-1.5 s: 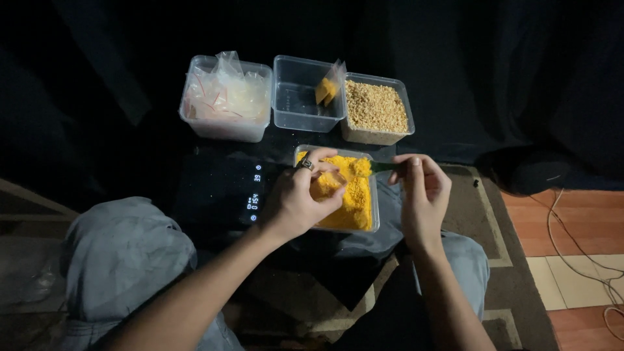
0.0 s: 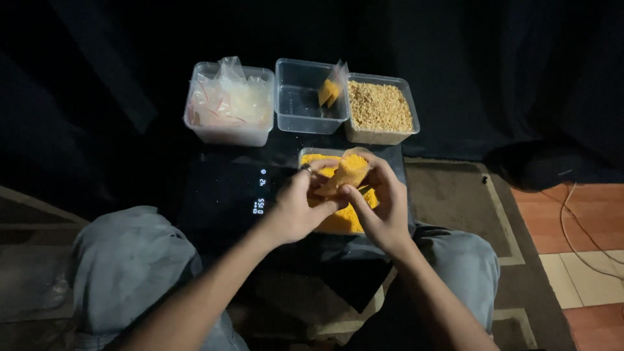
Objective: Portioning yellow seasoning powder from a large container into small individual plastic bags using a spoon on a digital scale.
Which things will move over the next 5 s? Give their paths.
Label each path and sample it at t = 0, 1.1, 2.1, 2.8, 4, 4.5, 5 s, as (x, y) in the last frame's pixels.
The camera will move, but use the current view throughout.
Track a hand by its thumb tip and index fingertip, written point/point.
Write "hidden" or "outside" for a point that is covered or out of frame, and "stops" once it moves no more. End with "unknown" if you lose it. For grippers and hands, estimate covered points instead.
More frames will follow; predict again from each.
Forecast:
small clear zip bag: (346, 174) (360, 179) (349, 190) (349, 187) (358, 186) (355, 190) (349, 188)
left hand: (343, 208)/(336, 168) (328, 203)/(350, 148) (325, 206)/(352, 166) (328, 208)/(353, 168) (345, 204)/(341, 191) (344, 213)/(340, 203) (349, 209)/(343, 187)
right hand: (342, 185)/(351, 155) (355, 183)/(363, 177) (351, 193)/(352, 177) (353, 193)/(354, 175) (368, 174)/(362, 165) (369, 174)/(362, 167) (366, 174)/(364, 170)

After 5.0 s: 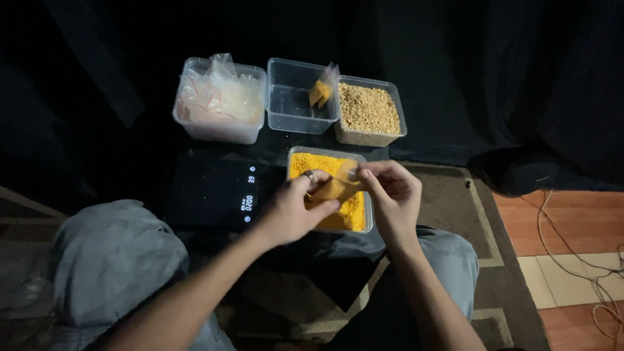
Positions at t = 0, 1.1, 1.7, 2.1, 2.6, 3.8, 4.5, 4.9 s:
small clear zip bag: (338, 185) (307, 179) (306, 175) (305, 190) (310, 186) (337, 200) (339, 202) (344, 203)
left hand: (338, 206)/(332, 184) (316, 185)/(301, 174) (309, 186)/(299, 180) (314, 201)/(308, 174) (318, 211)/(313, 188) (350, 229)/(323, 231) (359, 225)/(325, 226) (353, 232)/(339, 227)
right hand: (355, 172)/(354, 168) (322, 195)/(328, 165) (322, 197)/(329, 168) (331, 194)/(325, 165) (339, 183)/(335, 156) (346, 180)/(348, 174) stops

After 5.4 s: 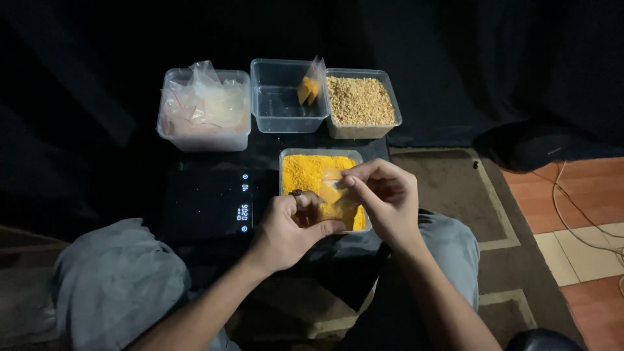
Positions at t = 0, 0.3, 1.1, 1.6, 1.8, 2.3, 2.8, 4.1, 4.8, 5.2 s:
small clear zip bag: (336, 198) (337, 195) (330, 212) (326, 126) (290, 67) (298, 73) (296, 75) (302, 82) stops
left hand: (348, 225)/(323, 227) (344, 212)/(325, 216) (333, 191)/(330, 186) (318, 97)/(318, 99) (285, 49)/(283, 54) (295, 69)/(283, 64) (311, 76)/(293, 74) (305, 100)/(297, 84) (195, 109)/(196, 109) (202, 131)/(209, 123)
right hand: (341, 177)/(341, 174) (347, 172)/(345, 171) (336, 188)/(334, 185) (432, 132)/(425, 128) (431, 130)/(426, 126) (411, 131)/(405, 129) (401, 135)/(397, 134) (389, 143)/(379, 150) (398, 132)/(385, 147) (386, 142)/(379, 149)

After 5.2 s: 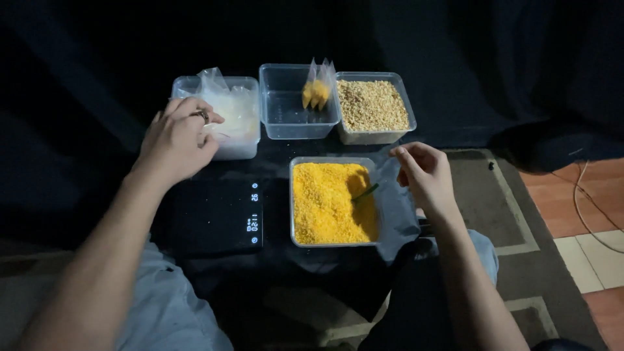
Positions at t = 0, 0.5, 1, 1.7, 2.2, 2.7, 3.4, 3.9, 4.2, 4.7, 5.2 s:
small clear zip bag: hidden (217, 112) (214, 83) (327, 184) (315, 178) (319, 181) (317, 186) (305, 180) (309, 180) (312, 193) (327, 194)
left hand: (209, 138)/(216, 129) (209, 125)/(209, 126) (189, 88)/(188, 88) (295, 190)/(299, 184) (294, 184)/(292, 180) (315, 204)/(314, 205) (319, 208)/(316, 213) (314, 209)/(312, 214) (312, 204)/(297, 181) (289, 180)/(282, 172) (322, 216)/(332, 182)
right hand: (395, 148)/(388, 154) (379, 157)/(374, 161) (403, 144)/(393, 147) (360, 180)/(355, 190) (329, 195)/(337, 191) (319, 198)/(326, 189) (317, 205)/(327, 186) (321, 201)/(330, 183) (335, 191)/(333, 179) (337, 194)/(333, 175) (334, 201)/(329, 174)

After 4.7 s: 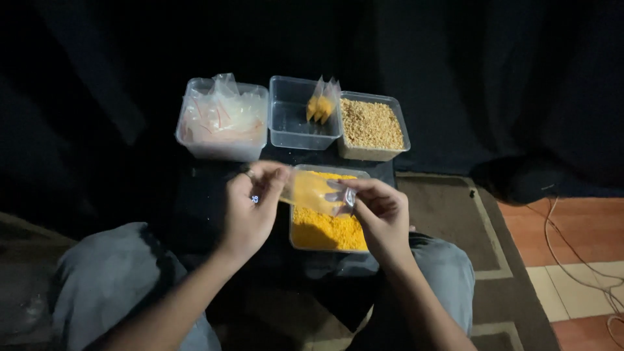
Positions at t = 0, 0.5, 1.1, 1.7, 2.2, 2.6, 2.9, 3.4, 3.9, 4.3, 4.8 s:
small dark green spoon: (358, 204) (358, 204) (358, 204) (358, 204) (358, 204) (358, 204) (358, 204) (359, 203) (355, 190) (339, 197) (372, 190)
small clear zip bag: (317, 192) (329, 196) (318, 196) (327, 184) (326, 184) (325, 196) (318, 213) (294, 198) (290, 206) (297, 208) (312, 202)
left hand: (299, 177)/(291, 170) (322, 216)/(336, 184) (329, 213)/(314, 176) (305, 185)/(298, 178) (305, 182)/(302, 183) (313, 187)/(310, 173) (331, 212)/(335, 226) (304, 186)/(312, 189) (300, 182)/(314, 192) (321, 201)/(321, 193) (332, 213)/(320, 192)
right hand: (339, 196)/(337, 178) (335, 203)/(333, 177) (332, 205)/(333, 199) (361, 183)/(357, 187) (357, 186)/(354, 187) (343, 203)/(343, 205) (335, 228)/(336, 231) (358, 196)/(358, 190) (363, 187)/(352, 183) (349, 190)/(339, 191) (392, 176)/(380, 177)

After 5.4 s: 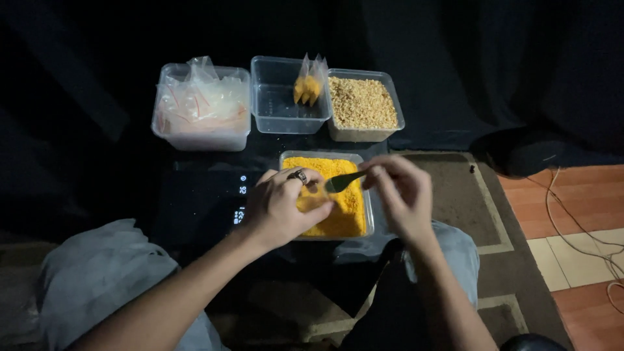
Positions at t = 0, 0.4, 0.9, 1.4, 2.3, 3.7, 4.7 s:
small dark green spoon: (347, 179) (340, 192) (354, 180) (338, 184) (343, 180) (338, 190) (351, 185)
small clear zip bag: (310, 196) (292, 180) (301, 194) (315, 197) (296, 168) (300, 187) (298, 178)
left hand: (329, 207)/(320, 186) (314, 187)/(298, 170) (315, 200)/(306, 185) (330, 209)/(318, 185) (312, 176)/(296, 161) (316, 196)/(303, 170) (319, 189)/(307, 163)
right hand: (369, 168)/(356, 168) (354, 175)/(343, 178) (371, 160)/(359, 167) (358, 171)/(345, 171) (357, 166)/(346, 170) (347, 174)/(339, 176) (370, 167)/(358, 171)

